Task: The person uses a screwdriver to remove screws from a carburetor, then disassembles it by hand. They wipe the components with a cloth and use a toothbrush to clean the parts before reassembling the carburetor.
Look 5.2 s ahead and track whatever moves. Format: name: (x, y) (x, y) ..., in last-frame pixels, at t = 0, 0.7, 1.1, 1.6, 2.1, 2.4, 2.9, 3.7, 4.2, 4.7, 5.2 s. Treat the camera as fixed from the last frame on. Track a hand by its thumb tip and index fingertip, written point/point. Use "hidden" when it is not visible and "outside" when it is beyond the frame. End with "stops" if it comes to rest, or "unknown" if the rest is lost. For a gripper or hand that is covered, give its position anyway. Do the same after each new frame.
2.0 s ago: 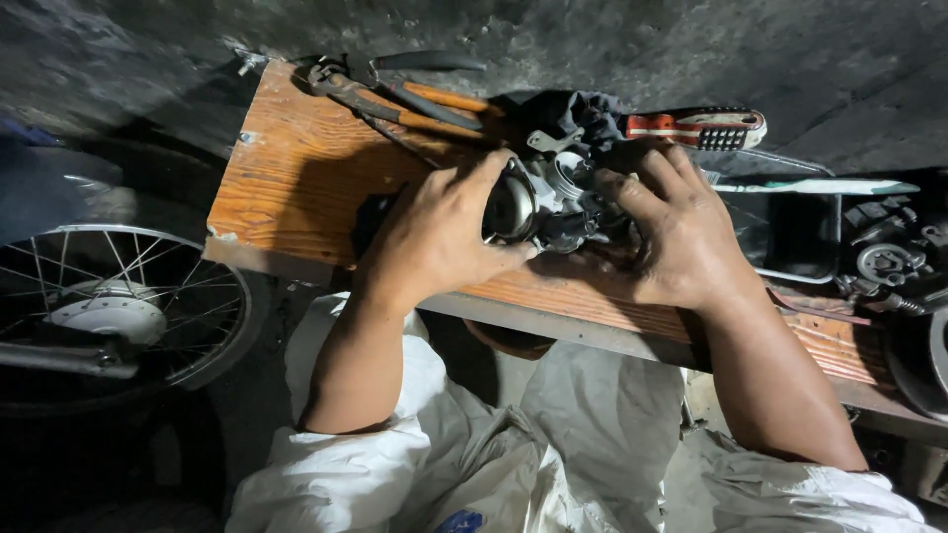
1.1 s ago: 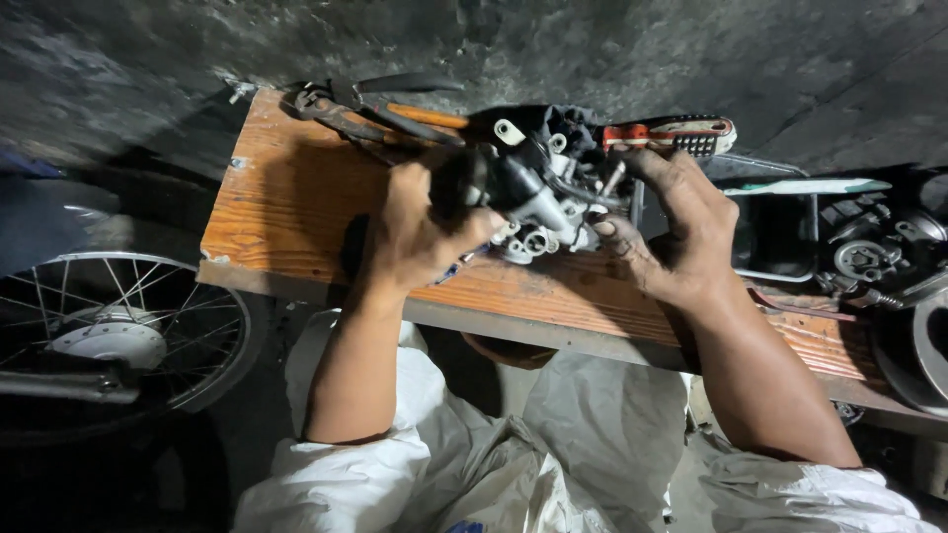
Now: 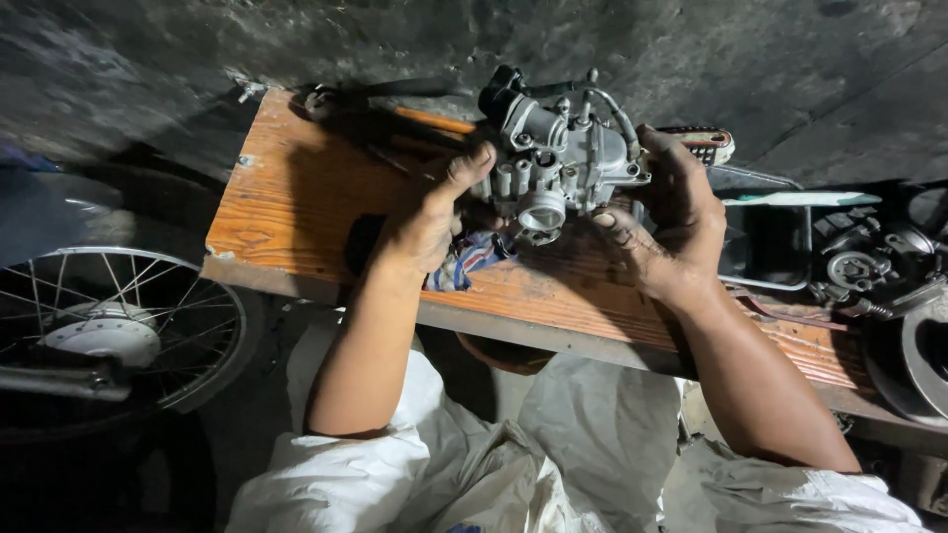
silver carburetor with wire lead: (555, 160) (555, 160) (547, 157) (498, 128) (485, 109) (490, 105) (526, 117) (527, 124) (505, 113) (509, 112) (541, 133)
dark gray cloth: (555, 134) (555, 134) (555, 134) (555, 134) (555, 134) (581, 171) (562, 226) (527, 229) (606, 177) (591, 184) (571, 219)
left hand: (502, 152)/(490, 155) (501, 151)/(492, 160) (484, 164)/(489, 174) (427, 135)/(462, 146) (419, 132)/(458, 133) (426, 130)/(455, 137) (479, 177)/(483, 173) (497, 187)/(492, 170) (469, 181)/(474, 166) (480, 170)/(493, 159) (518, 178)/(506, 177)
right hand: (607, 214)/(655, 136) (604, 212)/(652, 134) (602, 215)/(653, 133) (629, 185)/(673, 119) (591, 208)/(606, 139) (601, 195)/(611, 184) (590, 201)/(591, 197) (551, 212)/(545, 184) (654, 175)/(641, 146) (631, 173)/(633, 142) (602, 188)/(601, 174)

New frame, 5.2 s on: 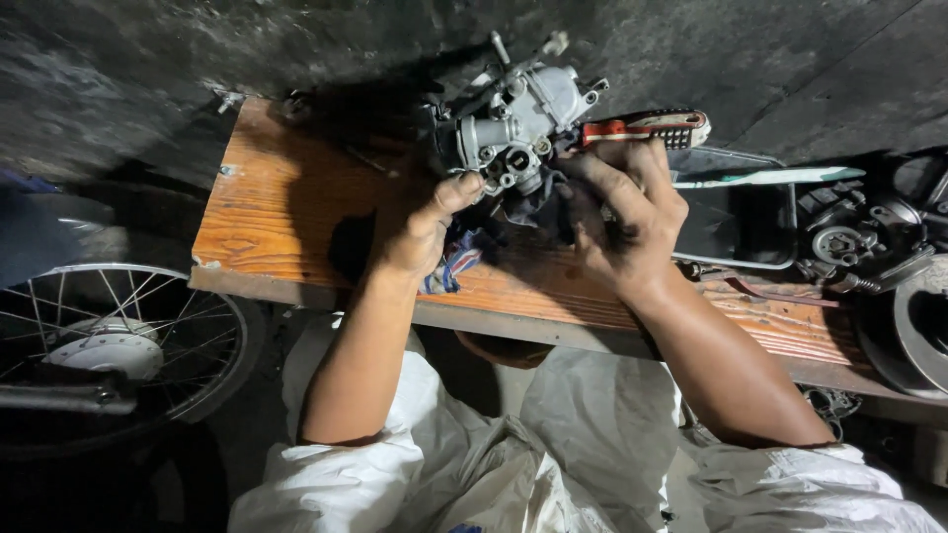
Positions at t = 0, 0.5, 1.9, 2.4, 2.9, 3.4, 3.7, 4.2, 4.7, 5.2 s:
silver carburetor with wire lead: (511, 126) (497, 108) (284, 131) (279, 128) (260, 129) stops
dark gray cloth: (548, 210) (573, 163) (580, 144) stops
left hand: (485, 172)/(475, 172) (464, 173)/(480, 168) (163, 131)/(207, 160) (163, 125)/(193, 145) (117, 115)/(106, 122) (549, 146)/(526, 113) (681, 167)/(657, 144) (925, 217)/(915, 191) outside outside/(922, 148)
right hand: (569, 178)/(567, 163) (589, 181)/(586, 139) (303, 181)/(314, 162) (321, 173)/(332, 163) (419, 180)/(411, 151) (558, 193)/(557, 166) (664, 213)/(660, 183) (888, 240)/(891, 190) outside outside

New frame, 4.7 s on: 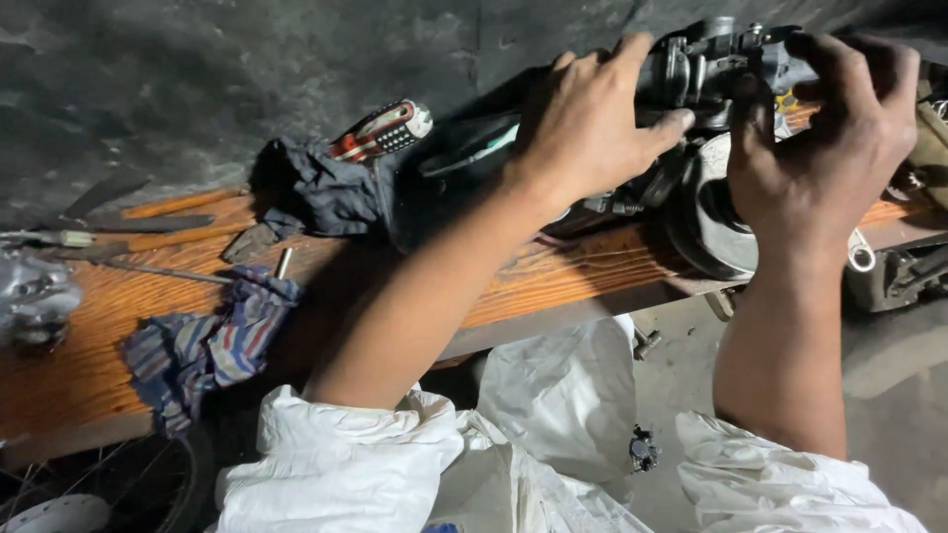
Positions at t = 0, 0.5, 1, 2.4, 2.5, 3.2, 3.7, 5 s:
gray carburetor with round cap: (711, 68) (695, 80) (699, 66) (219, 237) (222, 247) (241, 265) (246, 286) (255, 294)
left hand: (685, 121)/(647, 60) (673, 122)/(627, 73) (665, 106)/(638, 53) (240, 284)/(176, 202) (259, 289)/(208, 215) (308, 309)/(239, 231) (291, 294)/(227, 248) (321, 335)/(259, 237)
right hand: (744, 85)/(787, 37) (714, 123)/(749, 48) (739, 96)/(763, 43) (282, 247)/(283, 181) (270, 251)/(260, 190) (259, 285)/(254, 211) (278, 297)/(267, 231) (280, 330)/(277, 251)

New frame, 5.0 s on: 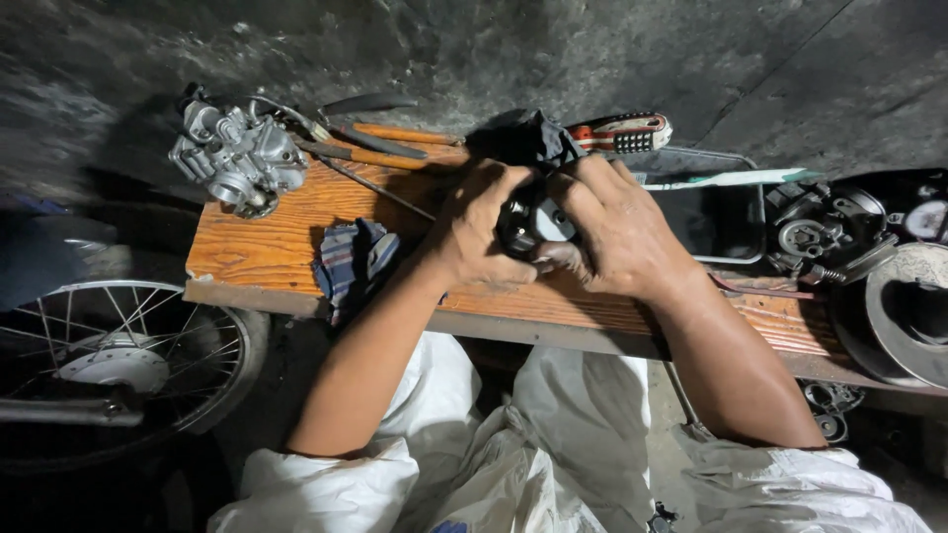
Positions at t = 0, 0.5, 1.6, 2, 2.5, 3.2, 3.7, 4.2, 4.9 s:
gray carburetor with round cap: (536, 222) (542, 221) (556, 206) (553, 206) (572, 206) (565, 203) (568, 205) (571, 213) (577, 218)
left hand: (538, 280)/(534, 178) (537, 271)/(535, 186) (559, 254)/(570, 149) (549, 262)/(567, 144) (581, 256)/(563, 150) (572, 272)/(577, 161) (568, 261)/(562, 148) (578, 269)/(569, 155) (582, 256)/(568, 164)
right hand: (548, 260)/(553, 194) (543, 256)/(585, 199) (572, 195)/(602, 185) (586, 172)/(601, 181) (653, 150)/(634, 197) (655, 188)/(600, 170) (655, 185)/(632, 187) (650, 184)/(635, 197) (661, 160)/(640, 191)

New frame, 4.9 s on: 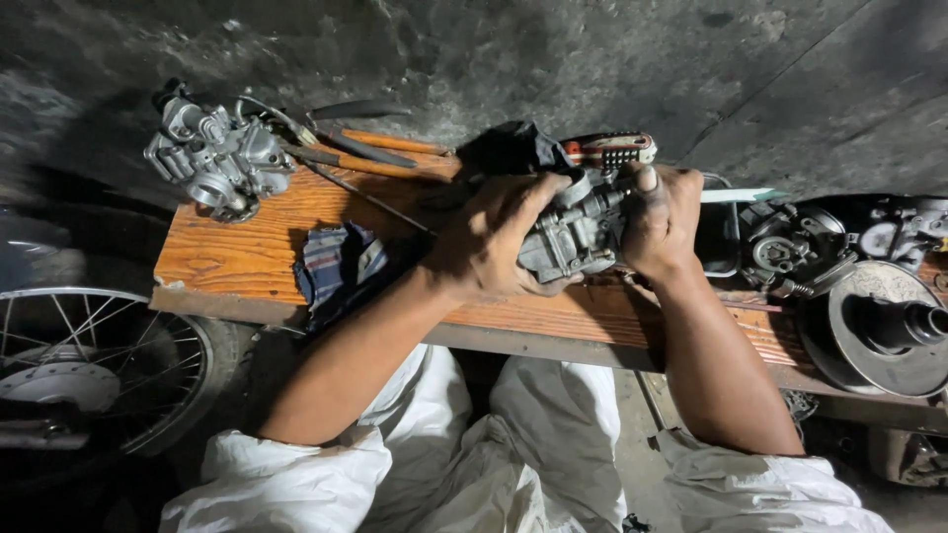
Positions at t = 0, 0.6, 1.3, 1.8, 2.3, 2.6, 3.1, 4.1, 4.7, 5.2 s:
right hand: (652, 176)/(629, 206) (660, 212)/(634, 208) (649, 193)/(625, 212) (649, 167)/(637, 210) (643, 172)/(627, 212) (654, 176)/(630, 214) (665, 205)/(628, 203) (659, 186)/(636, 209) (667, 206)/(633, 202) (661, 184)/(629, 203)

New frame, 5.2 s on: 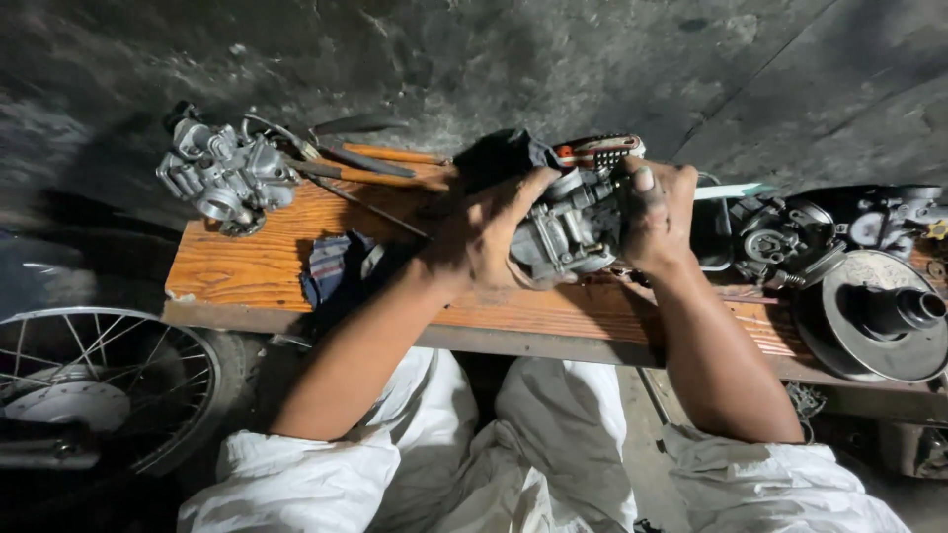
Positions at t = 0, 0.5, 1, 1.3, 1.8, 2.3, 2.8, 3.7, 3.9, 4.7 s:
gray carburetor with round cap: (569, 230) (533, 217) (526, 215) (526, 220) (532, 227) (535, 214) (539, 221) (538, 247) (542, 244) (546, 243)
left hand: (578, 267)/(559, 167) (547, 267)/(546, 163) (536, 245)/(532, 188) (533, 241)/(528, 193) (552, 248)/(535, 197) (520, 210)/(536, 193) (548, 228)/(545, 204) (559, 260)/(547, 215) (568, 254)/(551, 212) (575, 252)/(552, 210)
right hand: (648, 182)/(619, 202) (570, 258)/(562, 189) (600, 194)/(622, 131) (599, 183)/(614, 138) (593, 186)/(599, 164) (588, 210)/(594, 204) (648, 196)/(609, 183) (568, 252)/(586, 233) (571, 241)/(590, 231) (574, 238)/(589, 233)

